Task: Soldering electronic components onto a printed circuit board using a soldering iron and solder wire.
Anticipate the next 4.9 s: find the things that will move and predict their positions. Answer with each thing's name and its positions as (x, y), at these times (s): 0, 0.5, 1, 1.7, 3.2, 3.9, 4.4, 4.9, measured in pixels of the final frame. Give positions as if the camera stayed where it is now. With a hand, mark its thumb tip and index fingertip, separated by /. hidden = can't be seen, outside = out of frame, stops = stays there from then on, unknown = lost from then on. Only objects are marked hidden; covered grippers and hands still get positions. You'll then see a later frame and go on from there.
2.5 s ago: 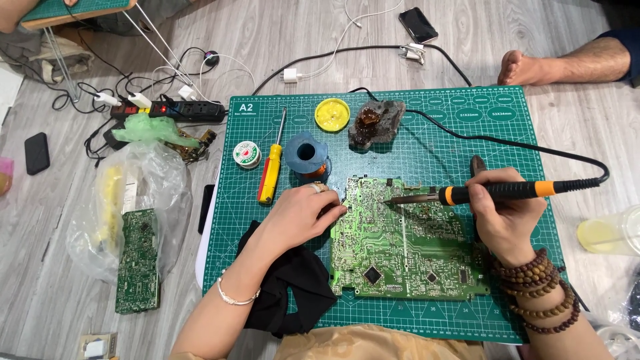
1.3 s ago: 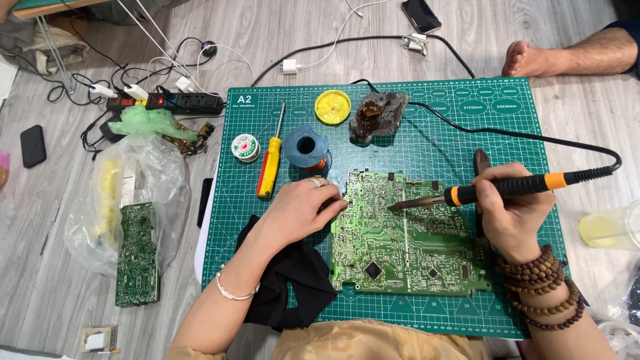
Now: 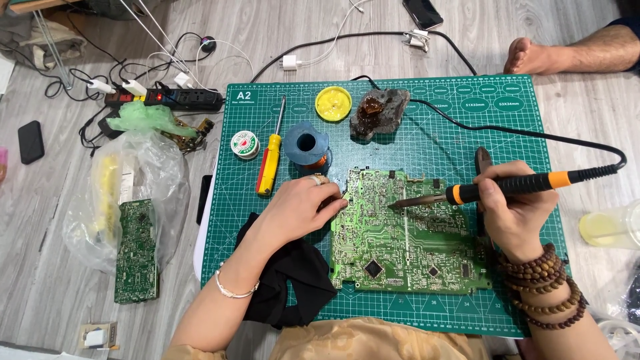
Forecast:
left hand: (342, 203)/(332, 199) (330, 199)/(332, 197) (330, 201)/(334, 197) (328, 195)/(327, 190) (327, 201)/(328, 197) (326, 193)/(324, 188) (329, 196)/(329, 190) (325, 199)/(329, 190)
right hand: (482, 182)/(483, 180) (482, 182)/(484, 180) (489, 181)/(488, 177) (493, 178)/(492, 175) (493, 176)/(492, 172) (491, 178)/(489, 171) (497, 177)/(494, 172) (496, 176)/(495, 171)

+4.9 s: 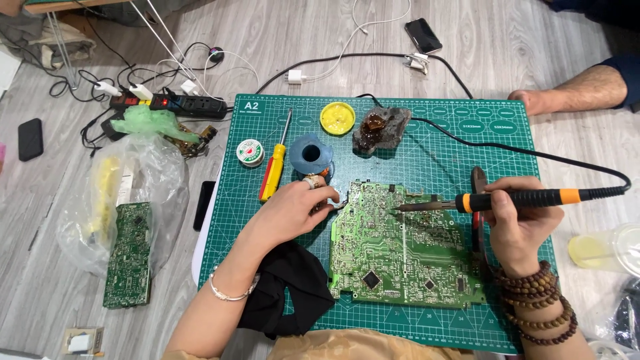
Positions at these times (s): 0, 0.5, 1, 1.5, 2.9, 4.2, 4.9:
left hand: (329, 208)/(334, 199) (329, 204)/(330, 198) (326, 208)/(334, 204) (334, 215)/(337, 209) (328, 203)/(324, 203) (323, 210)/(328, 211) (330, 213)/(332, 207)

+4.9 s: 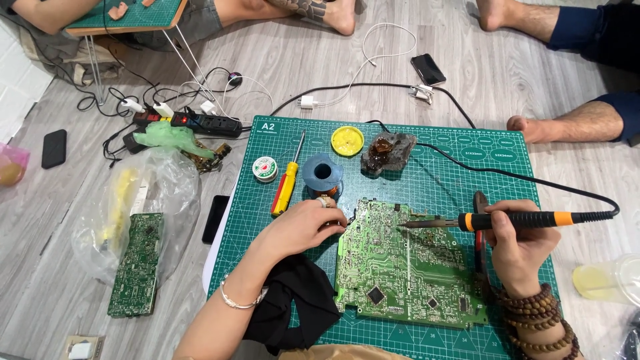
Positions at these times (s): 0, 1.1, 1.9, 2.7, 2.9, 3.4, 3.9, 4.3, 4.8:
black and orange soldering iron: (490, 220) (489, 220) (489, 222) (490, 221) (489, 221) (490, 223) (498, 205) (491, 204) (477, 204)
right hand: (494, 215)/(492, 210) (492, 215)/(491, 211) (492, 217)/(492, 212) (495, 217)/(493, 212) (495, 218)/(493, 212) (495, 218)/(493, 214) (509, 204)/(499, 196) (502, 201)/(491, 194) (486, 201)/(472, 192)

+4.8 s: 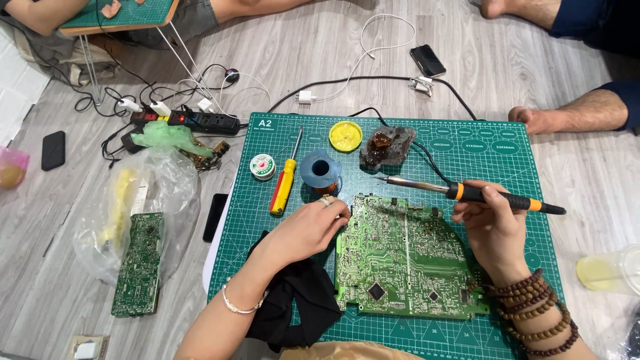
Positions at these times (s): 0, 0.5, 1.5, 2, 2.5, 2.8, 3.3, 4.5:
black and orange soldering iron: (477, 195) (475, 197) (480, 194) (478, 181) (472, 166) (462, 169) (466, 170) (456, 170)
right hand: (486, 191)/(471, 183) (485, 192)/(470, 187) (483, 202)/(478, 179) (500, 178)/(482, 168) (498, 164)/(477, 164) (494, 167)/(471, 176) (500, 173)/(475, 172) (488, 170)/(450, 172)

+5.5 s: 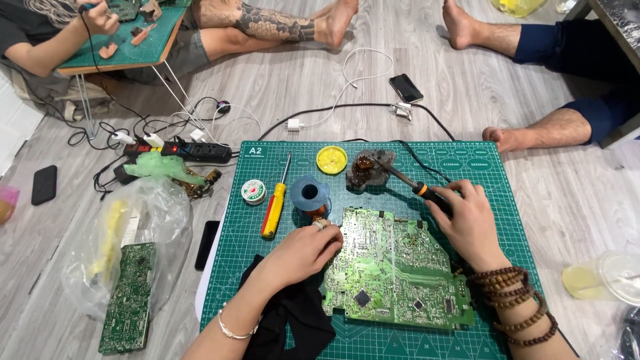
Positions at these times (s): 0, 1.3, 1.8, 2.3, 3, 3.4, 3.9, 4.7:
left hand: (336, 244)/(340, 240) (335, 237)/(340, 234) (339, 241)/(341, 240) (339, 242)/(342, 235) (340, 236)/(343, 235) (346, 240)/(349, 238) (342, 231)/(345, 231) (334, 223)/(337, 223)
right hand: (430, 202)/(434, 187) (346, 237)/(346, 240) (359, 239)/(361, 245) (373, 236)/(383, 238) (360, 240)/(355, 231) (356, 244)/(360, 244) (383, 232)/(385, 237) (381, 227)/(374, 210)

